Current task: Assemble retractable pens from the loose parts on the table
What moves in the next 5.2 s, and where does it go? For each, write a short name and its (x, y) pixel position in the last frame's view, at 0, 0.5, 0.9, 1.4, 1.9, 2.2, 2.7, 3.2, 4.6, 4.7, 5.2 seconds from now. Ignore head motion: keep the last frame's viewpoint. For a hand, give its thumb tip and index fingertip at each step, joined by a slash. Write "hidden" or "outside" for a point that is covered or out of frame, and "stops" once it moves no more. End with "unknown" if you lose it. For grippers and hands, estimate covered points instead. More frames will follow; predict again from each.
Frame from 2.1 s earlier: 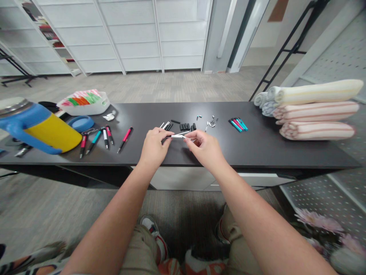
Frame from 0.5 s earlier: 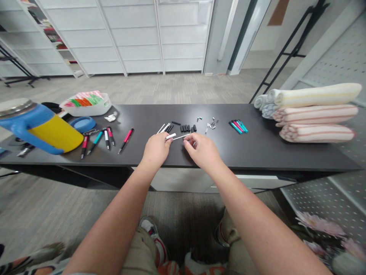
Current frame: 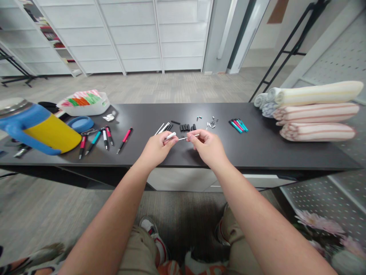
white pen barrel: (170, 137) (170, 135) (171, 136) (173, 140) (172, 136) (172, 135) (171, 137) (174, 139) (152, 128) (148, 127) (156, 130)
thin white ink refill: (186, 137) (187, 136) (195, 120) (185, 121) (193, 128) (189, 131) (193, 129) (192, 130) (150, 114) (143, 112) (151, 117)
left hand: (176, 141)/(176, 143) (177, 138)/(174, 142) (178, 138)/(175, 143) (180, 141)/(178, 148) (177, 136)/(177, 144) (177, 137)/(176, 144) (177, 137)/(175, 146) (179, 141)/(176, 149) (159, 125)/(165, 132) (157, 125)/(163, 132) (163, 129)/(168, 136)
right hand: (188, 136)/(187, 137) (192, 131)/(188, 134) (191, 140)/(190, 120) (174, 157)/(179, 123) (177, 154)/(182, 122) (177, 155)/(178, 124) (185, 149)/(183, 123) (188, 148)/(178, 128) (179, 142)/(181, 130) (177, 140)/(180, 129) (176, 139)/(175, 134)

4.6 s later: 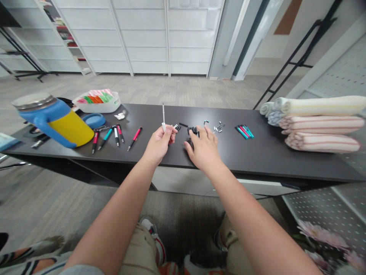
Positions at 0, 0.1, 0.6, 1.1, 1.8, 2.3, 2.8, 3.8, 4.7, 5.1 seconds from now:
white pen barrel: (164, 128) (161, 127) (168, 130) (167, 130) (156, 127) (166, 130) (184, 142) (185, 142) (177, 137) (176, 137)
thin white ink refill: (164, 115) (157, 113) (165, 118) (166, 115) (152, 113) (168, 116) (196, 134) (197, 137) (186, 126) (186, 127)
left hand: (172, 126)/(175, 133) (169, 125)/(174, 133) (175, 129)/(179, 137) (174, 128)/(176, 135) (165, 123)/(167, 132) (172, 129)/(175, 137) (187, 142)/(186, 147) (187, 144)/(186, 149) (184, 136)/(183, 143) (184, 135)/(181, 143)
right hand: (187, 143)/(190, 132) (185, 142)/(189, 131) (184, 140)/(183, 136) (180, 141)/(179, 137) (175, 142)/(173, 139) (180, 139)/(179, 139) (195, 139)/(195, 136) (192, 141)/(191, 141) (199, 142)/(197, 140) (199, 141)/(199, 142)

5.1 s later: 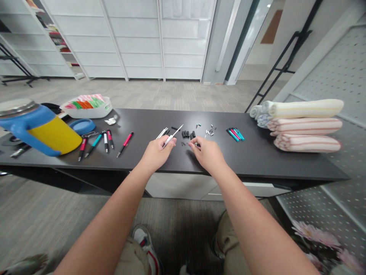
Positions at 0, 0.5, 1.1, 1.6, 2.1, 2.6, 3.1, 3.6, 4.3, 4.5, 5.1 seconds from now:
white pen barrel: (168, 141) (179, 149) (179, 149) (180, 151) (179, 150) (179, 151) (183, 153) (182, 151) stops
thin white ink refill: (177, 131) (190, 145) (190, 146) (190, 148) (189, 148) (189, 148) (189, 153) (192, 148) (189, 146) stops
black pen grip with silver tip: (197, 145) (209, 147) (207, 147) (207, 148) (208, 147) (205, 149) (202, 155) (210, 148) stops
left hand: (175, 140)/(173, 148) (183, 150)/(182, 150) (183, 151)/(182, 151) (184, 152)/(182, 151) (183, 151)/(182, 151) (184, 152)/(182, 151) (186, 156)/(184, 153) (183, 153)/(185, 151) (181, 150)/(181, 152) stops
right hand: (191, 145)/(191, 146) (202, 147)/(202, 148) (202, 148)/(201, 148) (202, 148)/(200, 148) (204, 147)/(201, 148) (202, 148)/(198, 149) (195, 154)/(196, 153) (202, 148)/(202, 146) stops

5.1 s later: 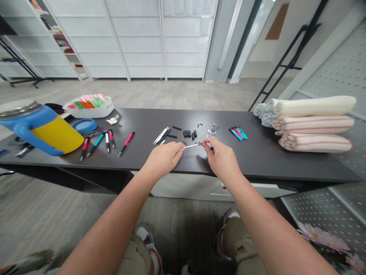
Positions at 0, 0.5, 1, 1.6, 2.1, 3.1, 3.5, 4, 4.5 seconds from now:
white pen barrel: (182, 149) (183, 150) (183, 151) (185, 152) (174, 147) (176, 148) (177, 149) (180, 152) (183, 153)
thin white ink refill: (191, 146) (192, 148) (191, 150) (190, 151) (184, 142) (187, 143) (188, 146) (189, 150) (189, 153)
black pen grip with silver tip: (209, 147) (208, 148) (204, 151) (201, 152) (212, 141) (204, 145) (206, 144) (199, 149) (197, 153)
right hand: (205, 146)/(202, 146) (203, 147)/(201, 147) (199, 150)/(196, 150) (197, 151)/(195, 153) (212, 143)/(211, 141) (201, 148)/(200, 144) (202, 147)/(203, 145) (197, 152)/(196, 150) (194, 156)/(194, 153)

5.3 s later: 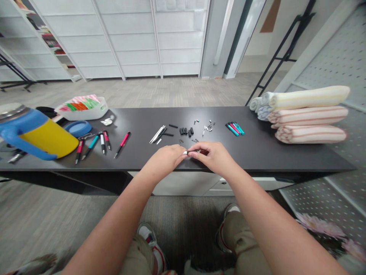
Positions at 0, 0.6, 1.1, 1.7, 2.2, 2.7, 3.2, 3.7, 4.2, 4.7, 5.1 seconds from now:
white pen barrel: (184, 153) (183, 151) (182, 150) (178, 151) (178, 151) (179, 153) (176, 153) (172, 152) (176, 154) stops
black pen grip with silver tip: (194, 151) (195, 150) (195, 148) (195, 149) (195, 149) (193, 151) (188, 150) (186, 149) (188, 152) stops
right hand: (190, 154)/(189, 155) (193, 153)/(192, 150) (193, 152)/(193, 149) (192, 152)/(193, 150) (192, 153)/(193, 149) (190, 156)/(190, 151) (193, 151)/(192, 151) (197, 148)/(196, 150) (196, 155)/(197, 155) (196, 155)/(198, 156) (193, 151)/(192, 153)

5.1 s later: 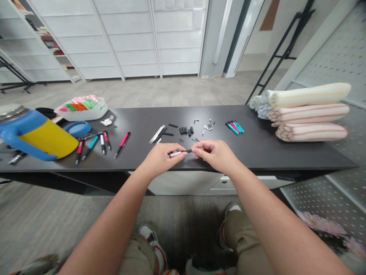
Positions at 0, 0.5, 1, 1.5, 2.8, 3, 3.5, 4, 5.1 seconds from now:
white pen barrel: (176, 154) (175, 153) (175, 153) (175, 153) (176, 148) (174, 147) (174, 144) (175, 148) (181, 151)
black pen grip with silver tip: (188, 151) (187, 150) (187, 150) (187, 150) (190, 146) (190, 145) (190, 145) (193, 145) (189, 148)
left hand: (185, 155)/(186, 155) (185, 154)/(184, 154) (185, 154)/(185, 155) (185, 154)/(184, 154) (174, 140)/(178, 143) (170, 136)/(176, 140) (178, 148)/(178, 143) (181, 149)/(183, 147) (181, 152)/(184, 153)
right hand: (193, 151)/(192, 153) (192, 151)/(190, 150) (193, 151)/(193, 152) (191, 153)/(191, 150) (194, 147)/(194, 149) (194, 146)/(194, 150) (193, 149)/(195, 147) (195, 147)/(197, 145) (194, 148)/(191, 147)

